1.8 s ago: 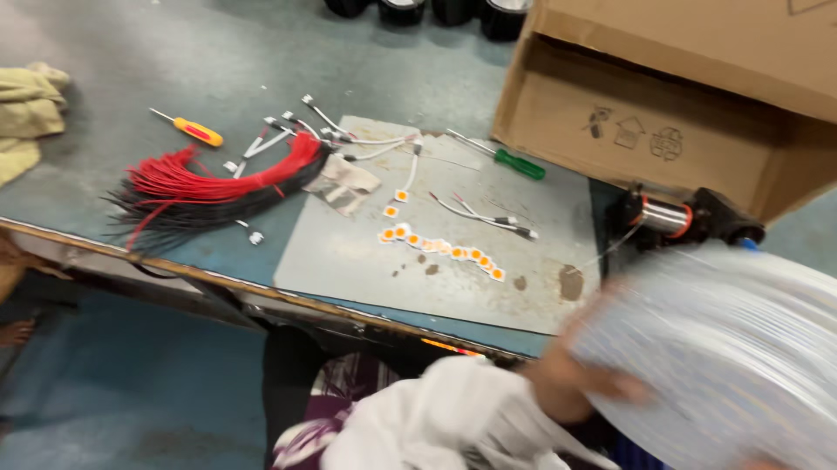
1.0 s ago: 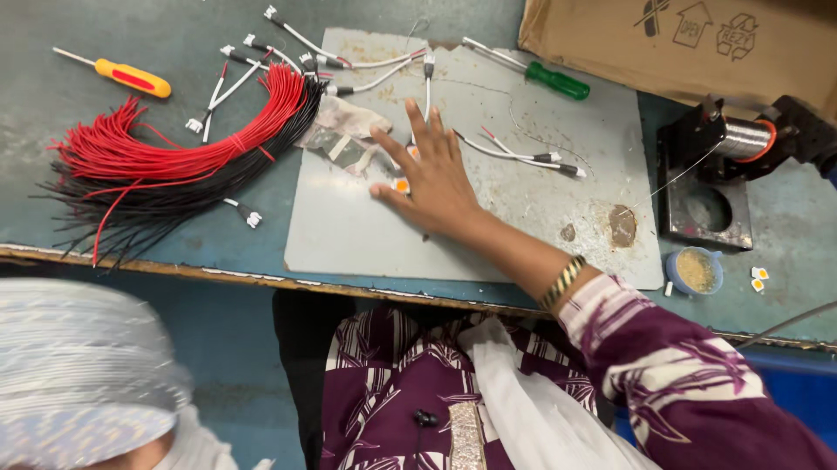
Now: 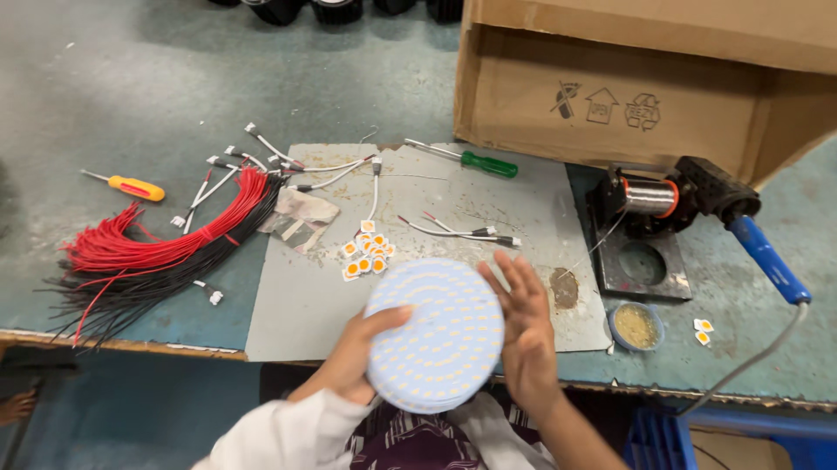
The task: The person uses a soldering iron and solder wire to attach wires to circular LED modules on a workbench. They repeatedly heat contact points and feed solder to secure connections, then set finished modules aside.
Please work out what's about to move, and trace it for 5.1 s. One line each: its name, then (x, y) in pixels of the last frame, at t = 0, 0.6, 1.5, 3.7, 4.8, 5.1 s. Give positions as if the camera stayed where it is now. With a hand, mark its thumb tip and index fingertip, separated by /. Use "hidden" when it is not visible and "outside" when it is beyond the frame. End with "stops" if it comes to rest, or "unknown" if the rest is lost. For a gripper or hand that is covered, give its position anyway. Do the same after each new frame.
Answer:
stack of round LED boards: (434, 336) (475, 318) stops
round LED board: (434, 332) (478, 315) stops
blue soldering iron: (762, 255) (762, 255) (762, 255) (762, 255) (799, 270) outside
piece of solder wire: (416, 176) hidden hidden (440, 274) (453, 329) (454, 323)
left hand: (405, 315)/(420, 296) (439, 284)/(437, 257) (480, 220)/(478, 213) (416, 282)/(411, 283) (434, 340)/(427, 336) (441, 343)/(431, 341)
right hand: (518, 314)/(513, 259) (521, 327)/(536, 296) (553, 257)/(556, 246) outside (781, 258)/(806, 245) outside

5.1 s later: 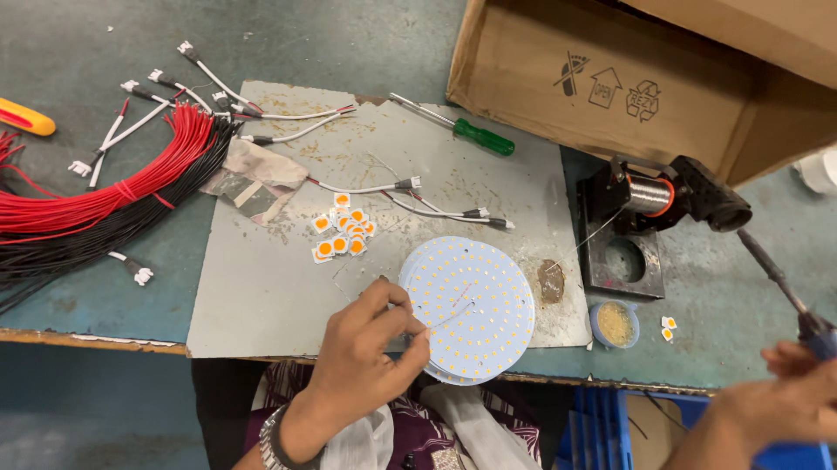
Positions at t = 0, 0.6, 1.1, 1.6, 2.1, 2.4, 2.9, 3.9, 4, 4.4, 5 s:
round LED board: (469, 307) (469, 307) (469, 307) (469, 307) (469, 307) (469, 307) (469, 307) (464, 179) (471, 197) (473, 205) (473, 205)
blue soldering iron: (813, 333) (681, 325) (658, 316) (658, 310) (673, 322) (662, 319) (674, 324) (749, 347) (738, 336) (663, 318) (646, 306)
piece of solder wire: (445, 320) (450, 320) (451, 316) (454, 314) (457, 322) (458, 322) (458, 311) (446, 197) (445, 188) (444, 306) (453, 301)
left hand: (423, 335)/(412, 333) (430, 336)/(420, 334) (431, 333)/(423, 332) (437, 327)/(427, 328) (437, 338)/(426, 338) (440, 335)/(428, 334) (446, 324)/(436, 323) (439, 177)/(433, 183) (438, 191)/(432, 194) (426, 316)/(419, 311) (440, 310)/(430, 308)
right hand: (832, 365)/(799, 346) (644, 299)/(634, 302) (629, 292)/(621, 295) (625, 288)/(619, 288) (637, 298)/(628, 299) (626, 295)/(620, 294) (641, 296)/(631, 299) (746, 333)/(721, 336) (727, 323)/(703, 322) (626, 294)/(618, 294) (615, 284)/(607, 283)

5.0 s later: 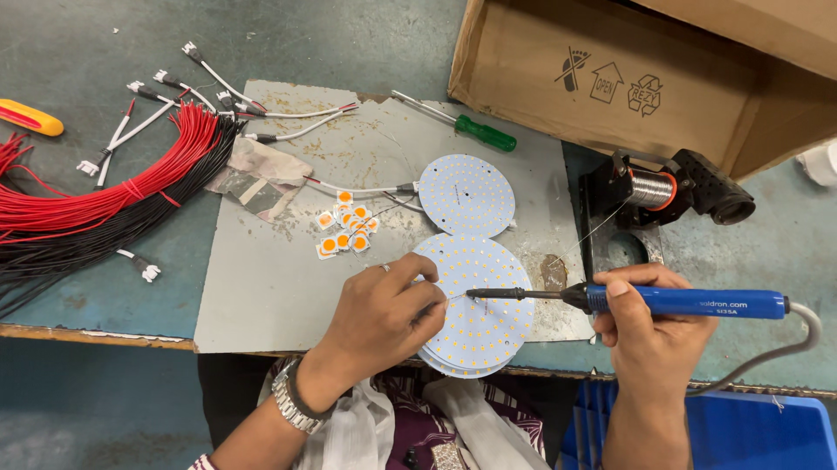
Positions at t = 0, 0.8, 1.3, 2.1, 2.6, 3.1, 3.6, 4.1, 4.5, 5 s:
round LED board: (469, 302) (469, 302) (469, 302) (469, 302) (462, 302) (432, 193) (456, 165) stops
blue soldering iron: (646, 300) (662, 318) (655, 316) (653, 315) (705, 331) (752, 344) (673, 322) (645, 308) (638, 306) (662, 318)
left hand: (441, 306)/(431, 304) (451, 312)/(446, 309) (450, 310)/(443, 310) (457, 309)/(449, 310) (387, 298)/(393, 289) (337, 161)/(344, 164) (435, 245)/(422, 244) (449, 309)/(436, 312) (452, 309)/(438, 312) (443, 313)/(431, 314)
right hand: (616, 279)/(608, 278) (626, 294)/(622, 293) (619, 294)/(615, 292) (620, 292)/(614, 290) (674, 302)/(660, 308) (764, 331)/(770, 336) (643, 296)/(635, 295) (615, 286)/(609, 287) (607, 285)/(602, 286) (630, 296)/(625, 293)

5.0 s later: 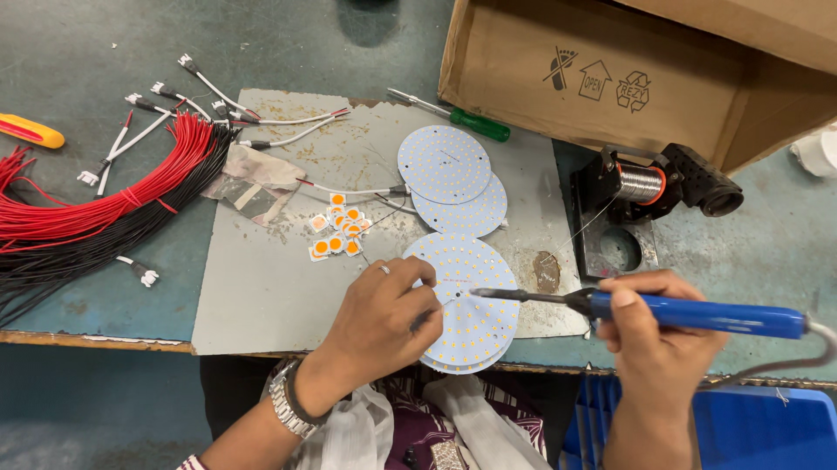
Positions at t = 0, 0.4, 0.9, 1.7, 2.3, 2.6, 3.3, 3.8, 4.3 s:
round LED board: (456, 299) (456, 299) (456, 299) (435, 299) (401, 135) stops
blue soldering iron: (654, 309) (622, 307) (623, 312) (715, 317) (722, 312) (674, 290) (679, 314) (680, 314) (634, 293)
piece of solder wire: (449, 302) (448, 303) (439, 298) hidden hidden (440, 246) (458, 281) (454, 292) (451, 302)
left hand: (437, 310)/(425, 311) (438, 307)/(427, 311) (428, 303)/(418, 301) (350, 249)/(359, 259) (432, 154)/(423, 162) (417, 242)/(413, 254) (454, 285)/(444, 283) (429, 299)/(421, 298) (440, 310)/(431, 310)
right hand: (621, 288)/(617, 286) (585, 290)/(584, 288) (584, 294)/(582, 290) (717, 301)/(694, 308) (724, 298)/(704, 299) (683, 275)/(666, 270) (674, 300)/(659, 294) (663, 292)/(650, 291) (601, 276)/(596, 273)

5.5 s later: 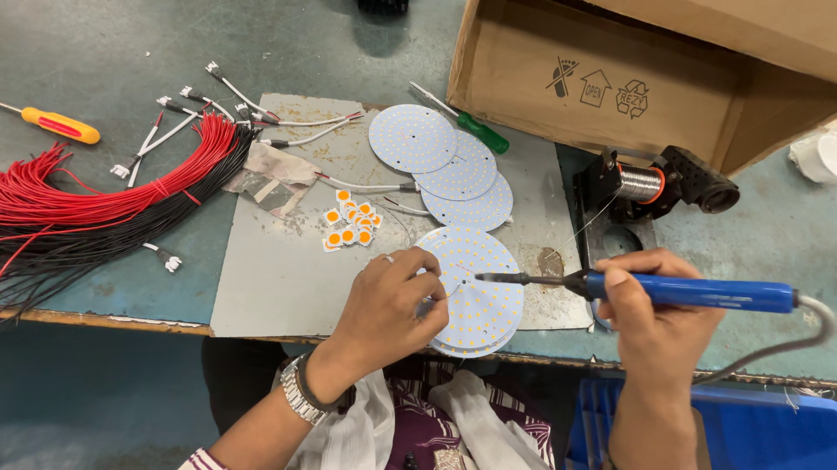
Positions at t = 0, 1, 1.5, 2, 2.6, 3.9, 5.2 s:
round LED board: (466, 287) (466, 287) (466, 287) (466, 287) (462, 287) (462, 285) (431, 165)
blue soldering iron: (650, 289) (616, 284) (626, 287) (620, 285) (629, 294) (618, 277) (692, 328)
left hand: (440, 300)/(432, 299) (439, 301)/(429, 303) (440, 301)/(430, 303) (438, 301)/(430, 299) (401, 308)/(400, 305) (409, 309)/(403, 308) (445, 256)/(432, 253)
right hand: (614, 268)/(611, 265) (576, 273)/(572, 267) (592, 272)/(587, 268) (588, 272)/(584, 268) (601, 279)/(596, 276) (584, 268)/(579, 263) (679, 317)/(666, 314)

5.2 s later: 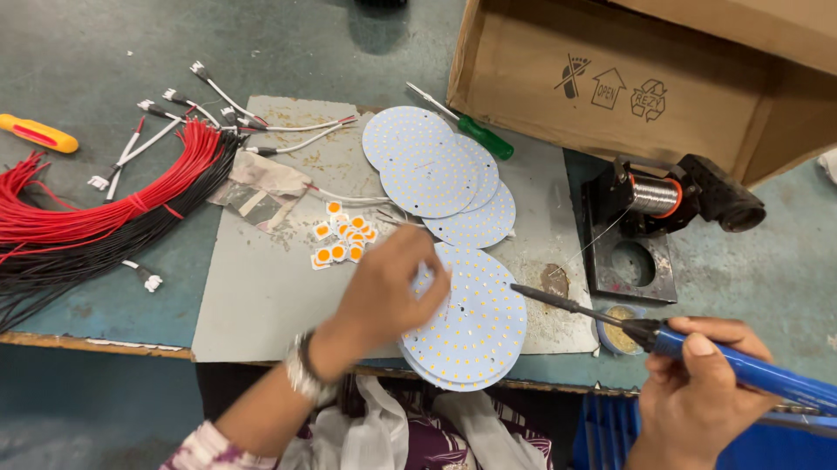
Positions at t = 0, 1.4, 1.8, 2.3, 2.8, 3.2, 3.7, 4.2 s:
round LED board: (464, 313) (464, 313) (464, 313) (464, 313) (464, 313) (462, 313) (437, 304) (414, 163)
blue soldering iron: (706, 355) (670, 328) (668, 343) (651, 331) (648, 348) (691, 355) (725, 357) (679, 348)
left hand: (442, 272)/(428, 269) (448, 331)/(439, 326) (458, 336)/(450, 330) (455, 329)/(447, 327) (414, 323)/(408, 317) (391, 334)/(388, 334) (353, 277)/(365, 281) (441, 228)/(434, 241)
right hand: (693, 343)/(679, 337) (626, 304)/(621, 303) (623, 322)/(622, 318) (609, 313)/(608, 307) (599, 327)/(601, 317) (668, 335)/(672, 336) (732, 345)/(718, 347) (665, 355)/(670, 322)

